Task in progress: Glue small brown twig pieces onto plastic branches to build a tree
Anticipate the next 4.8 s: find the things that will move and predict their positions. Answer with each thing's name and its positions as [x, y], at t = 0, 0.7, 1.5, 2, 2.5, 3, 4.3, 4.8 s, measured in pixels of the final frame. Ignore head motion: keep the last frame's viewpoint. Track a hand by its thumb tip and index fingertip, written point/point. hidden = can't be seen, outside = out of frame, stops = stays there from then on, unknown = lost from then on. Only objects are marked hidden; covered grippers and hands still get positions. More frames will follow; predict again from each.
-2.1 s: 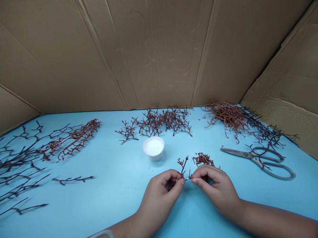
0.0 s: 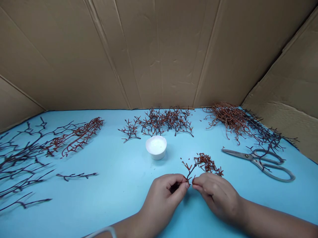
small dark plastic branch: [190, 173] [191, 174] [191, 174] [177, 163] [175, 164] [171, 150] [147, 139] [160, 140]
small brown twig piece: [194, 179] [193, 180] [192, 182] [185, 171] [187, 165] hidden hidden hidden
left hand: [188, 183]/[187, 196] [188, 184]/[187, 198] [188, 183]/[188, 197] [181, 171]/[182, 176] [180, 174]/[183, 173] [142, 146]/[149, 142] [128, 133]/[134, 135] [158, 164]/[156, 171]
right hand: [198, 192]/[198, 198] [198, 193]/[196, 198] [196, 192]/[196, 195] [196, 190]/[197, 177] [175, 183]/[176, 190] [179, 166]/[175, 170] [157, 142]/[153, 145] [160, 153]/[160, 158]

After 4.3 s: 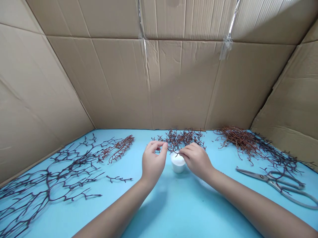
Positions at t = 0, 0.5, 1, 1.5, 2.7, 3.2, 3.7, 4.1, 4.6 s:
small dark plastic branch: [174, 151] [188, 149] [188, 162] [196, 170] [203, 175] [204, 176] [205, 177] stops
left hand: [167, 144]/[168, 146] [189, 165]/[186, 171] [196, 174]/[196, 179] [199, 179]/[200, 184] [200, 183]/[202, 190] stops
right hand: [182, 154]/[178, 157] [190, 157]/[188, 162] [208, 167]/[204, 167] [213, 172]/[211, 176] [206, 174]/[205, 180] [206, 175]/[206, 181] stops

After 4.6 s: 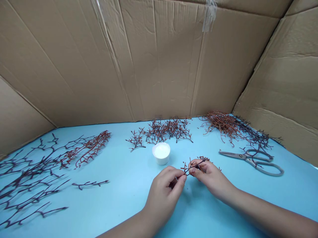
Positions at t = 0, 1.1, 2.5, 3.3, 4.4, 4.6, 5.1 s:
small dark plastic branch: [189, 168] [135, 136] hidden hidden hidden hidden hidden
small dark plastic branch: [90, 184] [90, 184] [144, 167] [152, 141] [160, 145] [160, 141] [156, 140]
left hand: [184, 176]/[187, 181] [137, 136]/[140, 137] [139, 162]/[148, 152] [137, 133]/[137, 136] [148, 151]/[145, 157] [146, 142]/[144, 150] [146, 143]/[146, 137]
right hand: [188, 168]/[189, 173] [138, 139]/[141, 143] [146, 160]/[137, 168] [162, 142]/[157, 142] [167, 140]/[163, 143] [169, 136]/[167, 138] [164, 142]/[163, 144]

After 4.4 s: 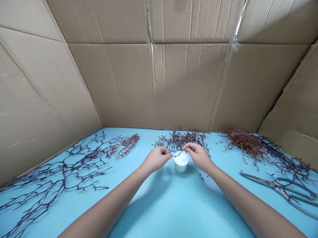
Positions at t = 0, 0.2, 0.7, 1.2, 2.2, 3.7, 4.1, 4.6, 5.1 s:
small dark plastic branch: [179, 153] [179, 149] [178, 148] [179, 158] [193, 184] [197, 194] [196, 196] [195, 196] [195, 186]
small brown twig piece: hidden hidden hidden hidden hidden [203, 181] [202, 184] [201, 183] [199, 176]
left hand: [171, 156]/[168, 160] [171, 148]/[168, 154] [174, 147]/[173, 143] [177, 151]/[176, 150] [197, 174]/[195, 180] [199, 184]/[199, 193] [199, 186]/[198, 197] [199, 187]/[199, 198] [198, 178]/[198, 185]
right hand: [187, 149]/[183, 151] [189, 146]/[187, 147] [187, 149]/[185, 151] [185, 160]/[183, 160] [223, 182]/[222, 185] [208, 182]/[204, 187] [206, 183]/[205, 190] [202, 184]/[203, 188] [204, 172]/[201, 175]

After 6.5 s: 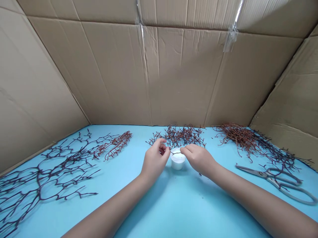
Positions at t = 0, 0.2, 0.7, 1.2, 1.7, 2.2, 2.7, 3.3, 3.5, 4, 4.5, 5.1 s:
small dark plastic branch: [174, 153] [174, 154] [175, 154] [174, 154] [192, 154] [193, 166] [199, 176] [200, 181] [199, 178] stops
small brown twig piece: hidden hidden hidden hidden hidden hidden hidden hidden [210, 169] [205, 174] [205, 175] [205, 179]
left hand: [169, 148]/[168, 145] [168, 148]/[168, 145] [168, 148]/[167, 143] [166, 148]/[166, 142] [177, 153]/[175, 151] [195, 167]/[193, 167] [203, 175]/[200, 178] [202, 179]/[201, 186] [198, 175]/[198, 180] [197, 175]/[198, 180] [198, 174]/[198, 181] [200, 176]/[200, 182]
right hand: [186, 154]/[183, 156] [184, 155]/[181, 156] [186, 156]/[182, 159] [184, 152]/[180, 156] [194, 153]/[195, 159] [193, 173]/[191, 180] [219, 172]/[217, 172] [218, 164]/[217, 169] [214, 168]/[213, 173] [208, 174]/[207, 180] [208, 174]/[207, 181] [208, 182]/[208, 188]

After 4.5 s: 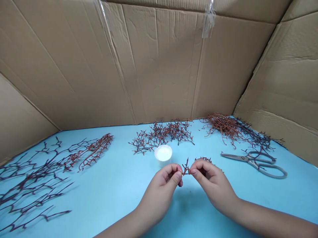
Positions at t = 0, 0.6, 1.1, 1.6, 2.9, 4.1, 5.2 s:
small dark plastic branch: [183, 173] [184, 174] [185, 177] [175, 159] [163, 145] [167, 161] [183, 174]
left hand: [181, 171]/[182, 178] [183, 173]/[183, 179] [183, 173]/[184, 180] [174, 163]/[174, 159] [147, 142]/[151, 141] [175, 164]/[176, 171] [187, 179]/[184, 191]
right hand: [191, 170]/[191, 176] [192, 177]/[192, 183] [192, 177]/[191, 182] [174, 171]/[174, 170] [172, 144]/[168, 145] [206, 153]/[203, 154] [218, 164]/[215, 168]

